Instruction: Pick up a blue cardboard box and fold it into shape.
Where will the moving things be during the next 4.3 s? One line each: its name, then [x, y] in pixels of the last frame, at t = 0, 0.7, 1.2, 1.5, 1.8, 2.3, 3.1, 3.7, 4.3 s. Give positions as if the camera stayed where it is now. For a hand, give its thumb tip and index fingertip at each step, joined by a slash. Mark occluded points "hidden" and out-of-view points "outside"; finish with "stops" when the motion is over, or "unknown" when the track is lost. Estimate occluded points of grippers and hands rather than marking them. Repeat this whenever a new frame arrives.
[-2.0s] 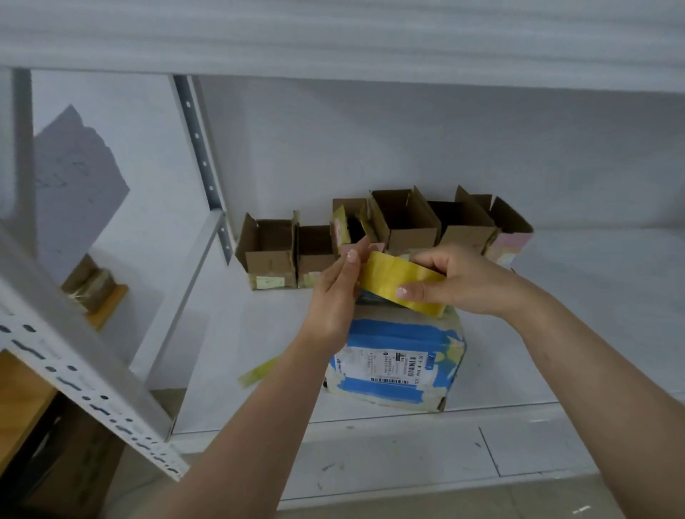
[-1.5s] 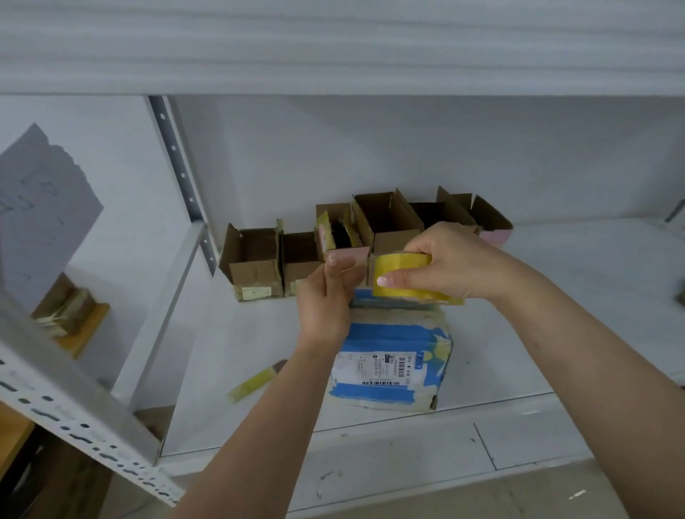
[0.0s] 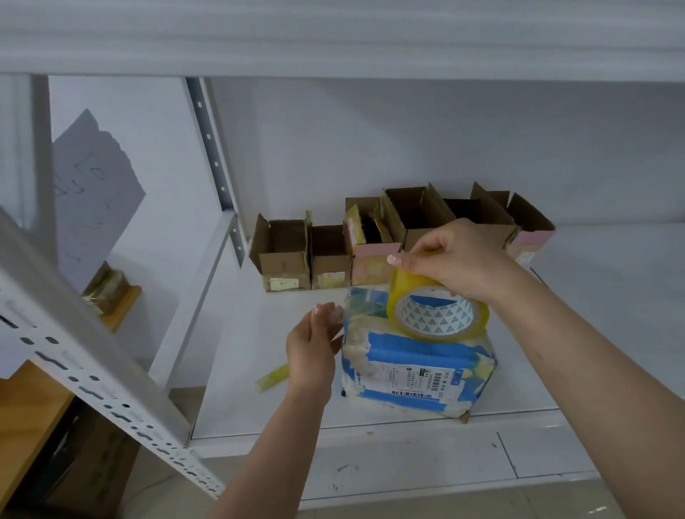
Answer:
blue cardboard box: [415, 362] [414, 361] [427, 366] [419, 366] [413, 353] [417, 352] [410, 341] [402, 335] [402, 335]
yellow tape roll: [437, 305] [433, 304] [436, 302] [428, 296] [492, 303] [549, 341] [517, 375] [515, 371] [508, 370]
yellow utility knife: [274, 377] [274, 377] [274, 377] [274, 377] [274, 377] [274, 377] [274, 377] [304, 370] [489, 283]
left hand: [318, 307]/[336, 307] [335, 327]/[342, 311] [429, 321]/[403, 260] [424, 365]/[408, 281] [417, 352]/[402, 282] [422, 352]/[411, 284] [459, 345]/[452, 299] [296, 362]/[285, 367] [470, 283]/[465, 315]
right hand: [386, 254]/[401, 269] [382, 247]/[403, 272] [396, 239]/[402, 263] [452, 257]/[430, 264] [466, 243]/[474, 273] [484, 287]/[525, 312] [471, 309]/[497, 347] [470, 310]/[493, 343] [499, 327]/[496, 341]

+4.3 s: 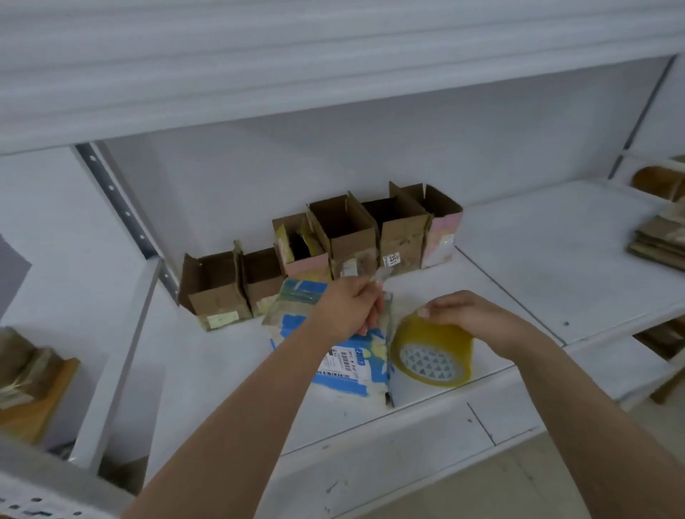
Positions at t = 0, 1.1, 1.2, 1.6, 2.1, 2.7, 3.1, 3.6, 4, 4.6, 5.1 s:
blue cardboard box: [334, 340] [334, 340] [345, 342] [331, 330] [345, 338] [344, 337] [345, 335] [344, 324] [333, 343] [312, 343] [312, 343]
yellow tape roll: [431, 351] [461, 389] [458, 390] [436, 402] [451, 385] [450, 381] [447, 387] [466, 411] [453, 378] [398, 377] [423, 348]
yellow utility knife: [378, 279] [418, 311] [407, 293] [412, 295] [419, 297] [419, 320] [422, 313] [404, 293] [361, 311] [315, 315] [200, 347]
left hand: [381, 279]/[382, 310] [399, 301]/[386, 321] [392, 285]/[380, 310] [392, 301]/[370, 281] [398, 289]/[391, 301] [397, 311]/[383, 314] [396, 300]/[381, 317] [396, 295]/[369, 277] [354, 339]/[350, 309] [363, 307]/[347, 334] [231, 325]/[237, 356]
right hand: [416, 314]/[417, 327] [435, 325]/[424, 338] [432, 326]/[422, 340] [420, 344]/[410, 357] [436, 323]/[424, 340] [435, 319]/[421, 334] [435, 323]/[421, 338] [454, 350]/[443, 361] [431, 317]/[420, 328] [357, 313]/[352, 327] [366, 309]/[384, 314]

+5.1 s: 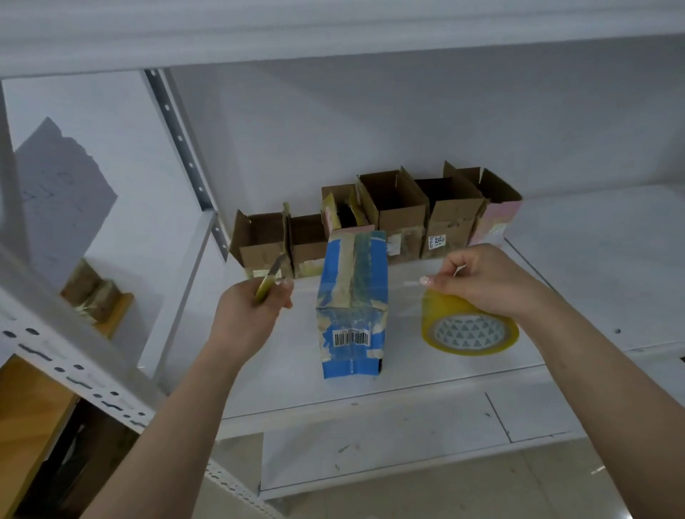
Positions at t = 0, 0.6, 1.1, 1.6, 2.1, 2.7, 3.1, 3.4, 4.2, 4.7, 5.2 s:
blue cardboard box: [353, 304] [353, 304] [356, 298] [358, 302] [364, 303] [366, 301] [365, 295] [366, 296] [365, 301] [355, 306] [355, 306]
yellow tape roll: [469, 323] [421, 354] [423, 353] [448, 366] [469, 355] [453, 389] [462, 371] [463, 366] [479, 350] [478, 330] [445, 327]
yellow utility knife: [268, 282] [301, 309] [335, 233] [392, 249] [412, 303] [387, 266] [373, 254] [366, 250] [392, 286] [364, 252] [334, 259]
left hand: [285, 275]/[288, 304] [310, 299]/[316, 329] [341, 236]/[343, 260] [392, 252]/[384, 287] [412, 293]/[388, 306] [381, 286]/[377, 279] [386, 275]/[366, 260] [384, 267]/[346, 265] [409, 308]/[389, 270] [402, 234]/[395, 247] [375, 268]/[361, 290]
right hand: [416, 278]/[433, 285] [385, 309]/[401, 320] [389, 309]/[400, 317] [405, 324]/[408, 322] [436, 308]/[428, 315] [430, 332]/[423, 343] [442, 314]/[434, 325] [449, 309]/[438, 318] [467, 291]/[456, 300] [441, 264]/[432, 268] [434, 275]/[405, 263]

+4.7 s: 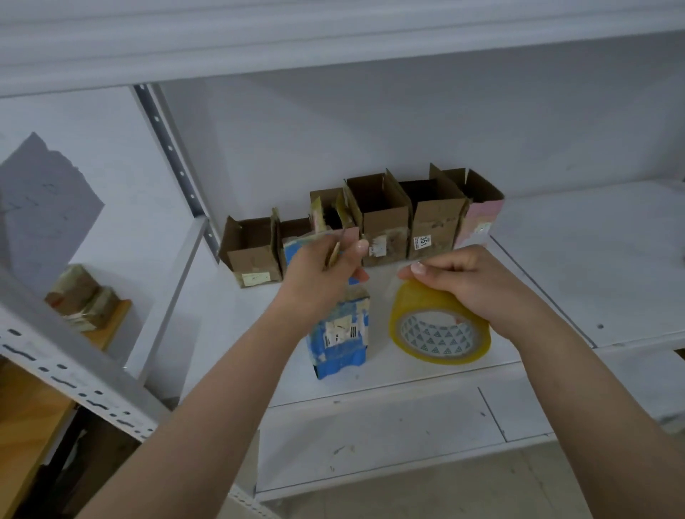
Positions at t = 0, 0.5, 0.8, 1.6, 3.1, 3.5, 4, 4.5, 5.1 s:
blue cardboard box: [332, 308] [332, 308] [332, 308] [329, 300] [327, 296] [328, 297] [330, 296] [319, 295] [327, 295]
yellow tape roll: [440, 325] [406, 323] [447, 312] [403, 336] [410, 358] [417, 359] [429, 364] [426, 374] [436, 353]
yellow utility knife: [334, 253] [304, 261] [238, 311] [283, 332] [351, 261] [377, 280] [386, 312] [374, 313] [361, 267]
left hand: [368, 234]/[365, 248] [345, 268]/[332, 289] [265, 299]/[266, 325] [297, 320]/[308, 345] [352, 262]/[355, 289] [373, 277]/[364, 302] [376, 298]/[365, 305] [361, 297]/[356, 309] [391, 277]/[362, 263]
right hand: [405, 262]/[395, 266] [393, 273]/[374, 262] [399, 281]/[419, 285] [369, 307]/[384, 310] [370, 325]/[373, 322] [388, 322]/[382, 324] [395, 314]/[394, 331] [397, 320]/[392, 329] [417, 296]/[407, 302]

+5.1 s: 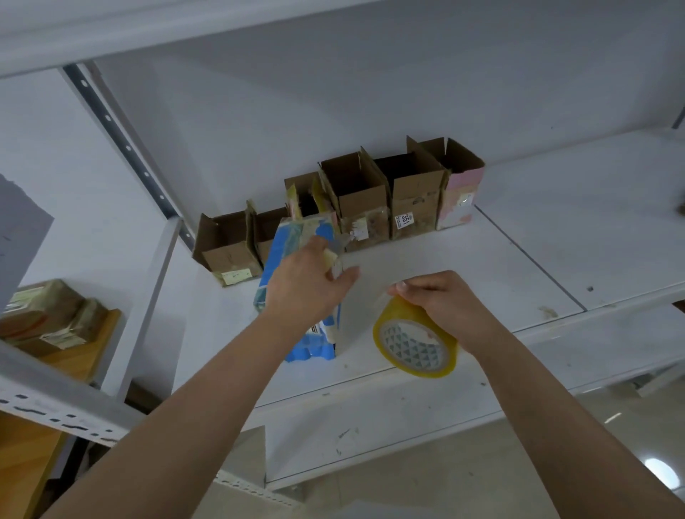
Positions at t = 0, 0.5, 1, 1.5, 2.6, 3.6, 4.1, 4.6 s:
yellow tape roll: [415, 339] [402, 313] [411, 302] hidden [384, 308] stops
yellow utility knife: [330, 257] [354, 290] [203, 301] hidden hidden [226, 361] stops
left hand: [364, 264]/[334, 252] [389, 287]/[382, 302] [219, 293]/[222, 311] [232, 290]/[234, 271] [251, 311]/[260, 282] [299, 313]/[284, 278] [296, 311]/[287, 276] [293, 309]/[288, 277]
right hand: [394, 281]/[384, 288] [391, 266]/[383, 271] [407, 314]/[406, 293] [334, 270]/[337, 248] [313, 313]/[314, 272] [321, 311]/[316, 270] [334, 317]/[321, 273] [325, 310]/[308, 264]

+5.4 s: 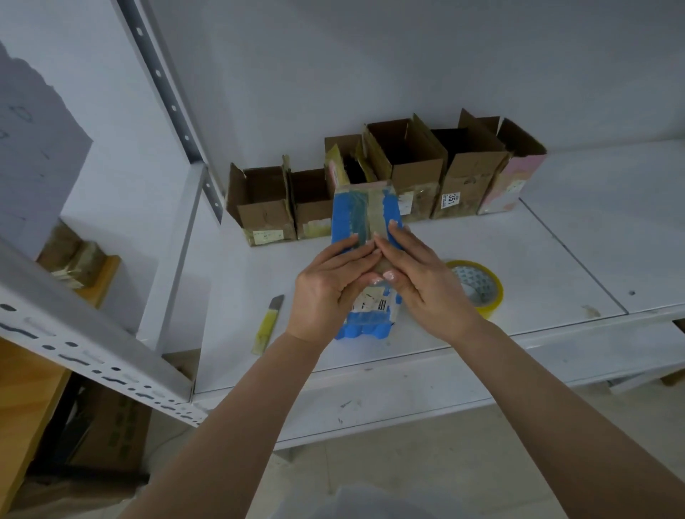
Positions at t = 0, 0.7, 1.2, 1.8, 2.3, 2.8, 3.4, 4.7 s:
blue cardboard box: [366, 262] [365, 253] [386, 277] [382, 283] stops
left hand: [372, 274]/[371, 249] [403, 231]/[340, 169] [342, 252]/[433, 232] [387, 288]/[380, 247] [370, 298]/[376, 251] [362, 304]/[365, 256] [379, 296]/[375, 256] [376, 295]/[376, 253]
right hand: [383, 268]/[380, 235] [472, 215]/[460, 200] [459, 207]/[413, 218] [396, 287]/[388, 245] [392, 294]/[392, 255] [394, 291]/[395, 248] [408, 288]/[435, 310] [407, 285]/[404, 242]

